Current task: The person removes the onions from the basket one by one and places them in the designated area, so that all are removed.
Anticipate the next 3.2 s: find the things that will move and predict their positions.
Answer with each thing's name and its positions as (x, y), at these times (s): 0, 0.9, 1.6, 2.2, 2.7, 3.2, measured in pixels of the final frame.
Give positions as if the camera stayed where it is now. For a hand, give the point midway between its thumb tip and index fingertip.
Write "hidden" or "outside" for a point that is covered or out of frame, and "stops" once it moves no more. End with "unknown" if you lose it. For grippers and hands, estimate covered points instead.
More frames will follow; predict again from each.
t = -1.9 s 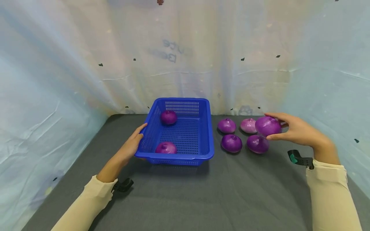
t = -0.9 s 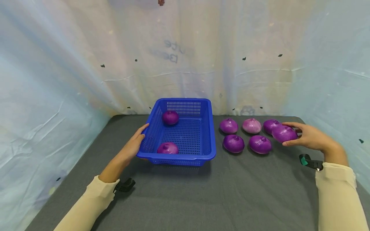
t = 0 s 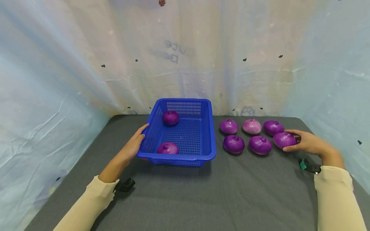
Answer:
right hand: (282, 140) (283, 140) (286, 131) (281, 124) (249, 124) (208, 131)

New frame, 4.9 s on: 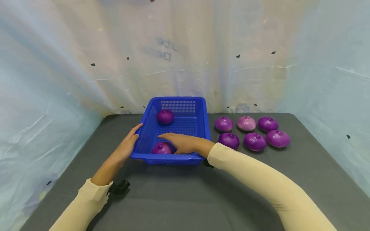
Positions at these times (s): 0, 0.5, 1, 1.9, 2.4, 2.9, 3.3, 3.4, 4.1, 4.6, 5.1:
pinkish-purple onion: (162, 150) (165, 150) (168, 149) (171, 144) (178, 138) (186, 141) (196, 142) (197, 143) (213, 144) (219, 144) (231, 146)
right hand: (160, 148) (161, 151) (163, 151) (166, 143) (174, 137) (182, 140) (192, 142) (194, 143) (212, 143) (218, 144) (229, 147)

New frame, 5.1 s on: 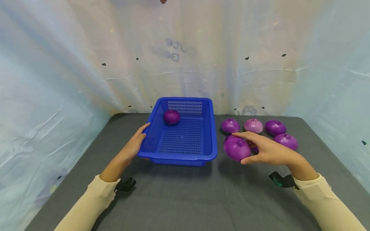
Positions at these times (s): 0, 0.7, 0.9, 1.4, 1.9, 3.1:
pinkish-purple onion: (237, 148) (239, 167) stops
right hand: (235, 149) (237, 167) (236, 167) (237, 166) (238, 165) (209, 129)

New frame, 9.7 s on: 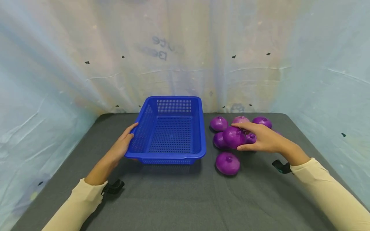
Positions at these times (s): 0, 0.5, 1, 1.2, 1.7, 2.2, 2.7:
dark purple onion: (235, 137) (246, 151) (251, 157) (251, 160) (254, 158) (254, 160) (251, 159)
right hand: (233, 138) (247, 153) (250, 158) (250, 159) (254, 159) (255, 160) (259, 146)

